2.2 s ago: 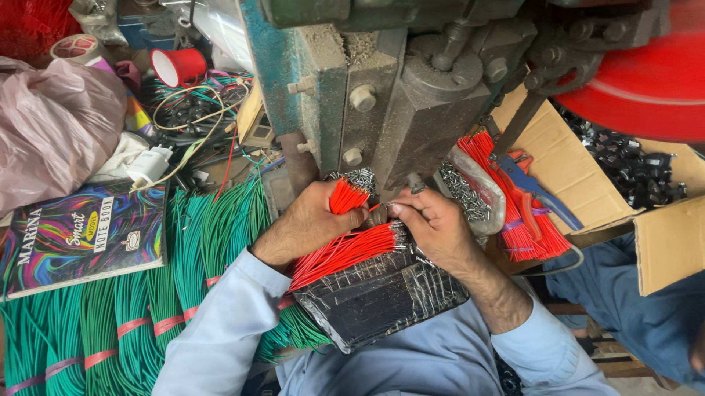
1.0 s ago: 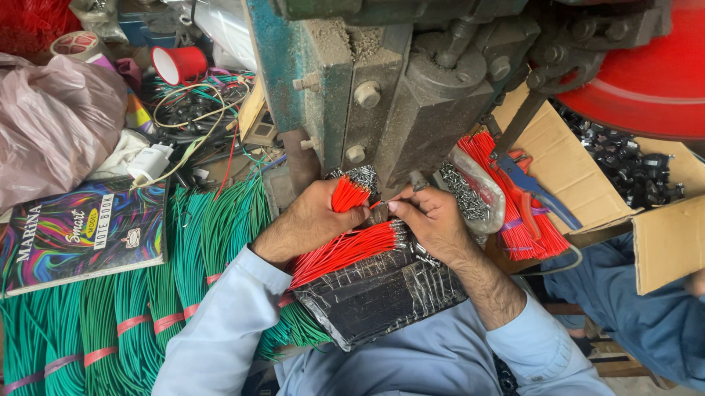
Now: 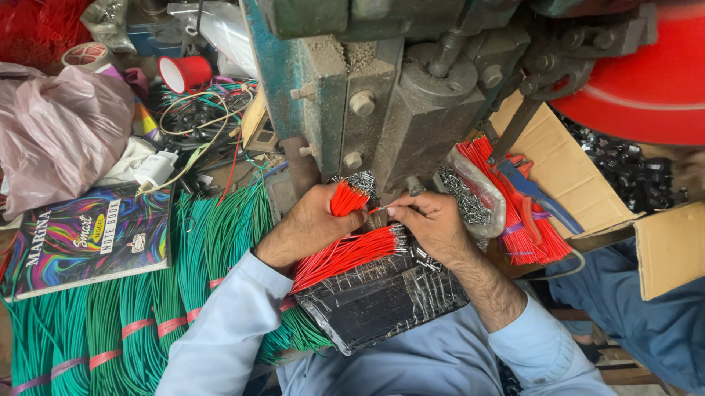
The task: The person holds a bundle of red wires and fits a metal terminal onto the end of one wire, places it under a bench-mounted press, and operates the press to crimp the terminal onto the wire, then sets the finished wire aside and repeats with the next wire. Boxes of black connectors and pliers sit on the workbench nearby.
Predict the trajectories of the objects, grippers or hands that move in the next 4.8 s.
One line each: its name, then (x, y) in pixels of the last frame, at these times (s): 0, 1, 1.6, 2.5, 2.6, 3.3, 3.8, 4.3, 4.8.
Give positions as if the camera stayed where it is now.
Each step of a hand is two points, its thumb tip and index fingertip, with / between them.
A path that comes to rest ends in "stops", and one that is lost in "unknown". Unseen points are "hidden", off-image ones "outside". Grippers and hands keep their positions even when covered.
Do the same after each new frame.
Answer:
right hand: (393, 211)/(391, 207) (426, 236)/(418, 229) (426, 243)/(431, 239) (391, 212)/(391, 210) (391, 212)/(389, 209) (413, 253)/(411, 244) (400, 212)/(395, 203) (391, 212)/(390, 209) (417, 233)/(408, 226)

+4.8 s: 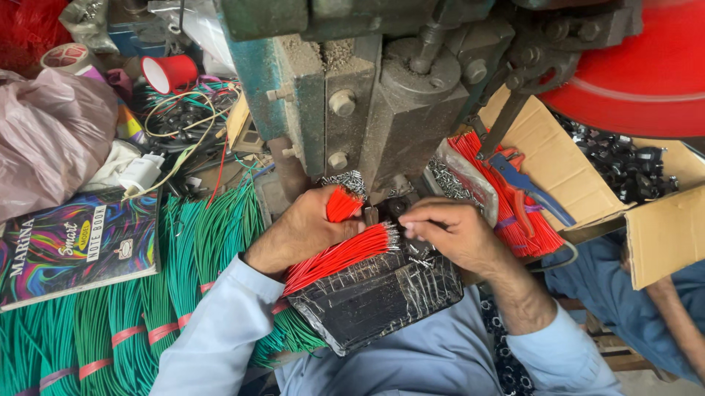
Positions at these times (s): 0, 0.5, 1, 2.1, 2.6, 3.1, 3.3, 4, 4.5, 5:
left hand: (362, 225)/(357, 215) (357, 219)/(352, 216) (354, 214)/(353, 214) (357, 219)/(358, 212) (355, 215)/(355, 211) (352, 215)/(352, 210) (361, 222)/(356, 212) (355, 217)/(355, 212) stops
right hand: (411, 229)/(401, 222) (413, 231)/(414, 226) (385, 208)/(382, 204) (414, 242)/(412, 235) (390, 206)/(386, 201) (384, 209)/(381, 205) (399, 222)/(392, 216) (422, 235)/(422, 227) (392, 208)/(388, 201) (384, 209)/(381, 204)

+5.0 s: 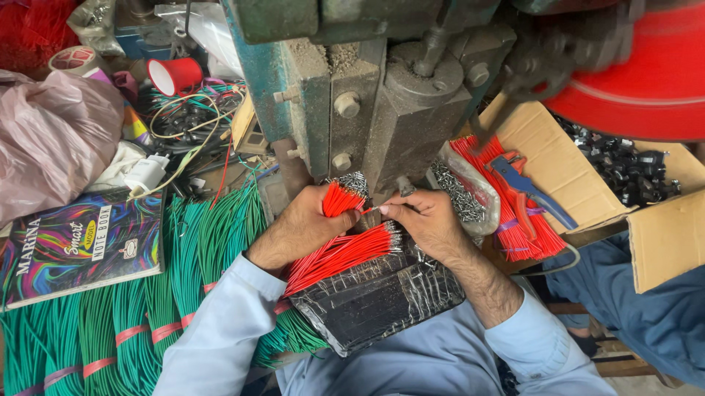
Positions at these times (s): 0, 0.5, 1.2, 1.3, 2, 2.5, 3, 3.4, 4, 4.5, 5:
right hand: (386, 211)/(383, 206) (404, 233)/(398, 224) (424, 241)/(422, 233) (421, 241)/(421, 234) (397, 211)/(390, 204) (387, 209)/(385, 205) (385, 210)/(382, 207) (423, 235)/(415, 228) (419, 217)/(410, 210) (387, 209)/(385, 208) (390, 218)/(384, 213)

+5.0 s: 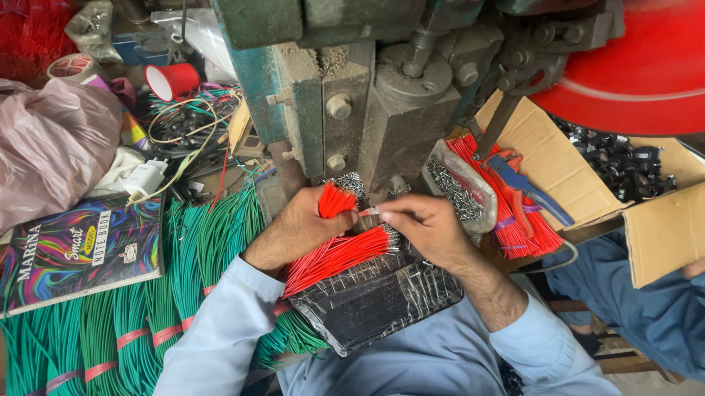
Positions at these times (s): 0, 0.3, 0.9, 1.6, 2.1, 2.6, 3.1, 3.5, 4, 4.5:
right hand: (388, 218)/(382, 213) (411, 244)/(412, 234) (391, 211)/(387, 205) (384, 209)/(380, 204) (385, 207)/(381, 204) (382, 210)/(379, 206) (380, 211)/(377, 206) (429, 252)/(417, 241) (423, 247)/(423, 241) (421, 251)/(421, 244)

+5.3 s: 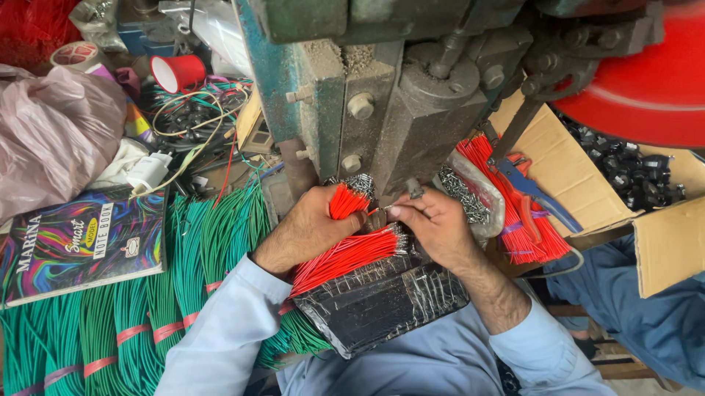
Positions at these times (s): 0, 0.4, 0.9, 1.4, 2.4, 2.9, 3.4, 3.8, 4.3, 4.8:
right hand: (395, 213)/(394, 206) (391, 212)/(389, 208) (412, 238)/(406, 229) (421, 245)/(419, 238) (392, 211)/(390, 207) (391, 212)/(390, 209) (416, 232)/(409, 223) (419, 241)/(423, 235) (395, 209)/(393, 205) (390, 212)/(389, 208)

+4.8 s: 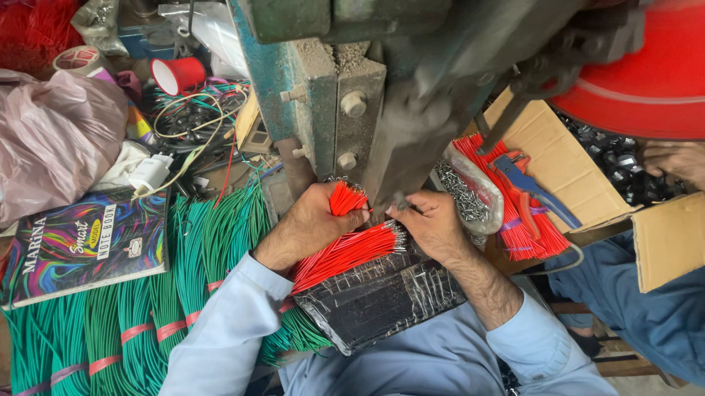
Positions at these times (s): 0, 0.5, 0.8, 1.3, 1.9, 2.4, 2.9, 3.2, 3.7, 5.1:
right hand: (390, 210)/(389, 206) (415, 241)/(407, 234) (423, 264)/(422, 257) (417, 253)/(415, 244) (406, 210)/(399, 203) (389, 210)/(387, 206) (402, 220)/(395, 213) (452, 194)/(446, 177) (464, 195)/(454, 187) (445, 229)/(443, 219)

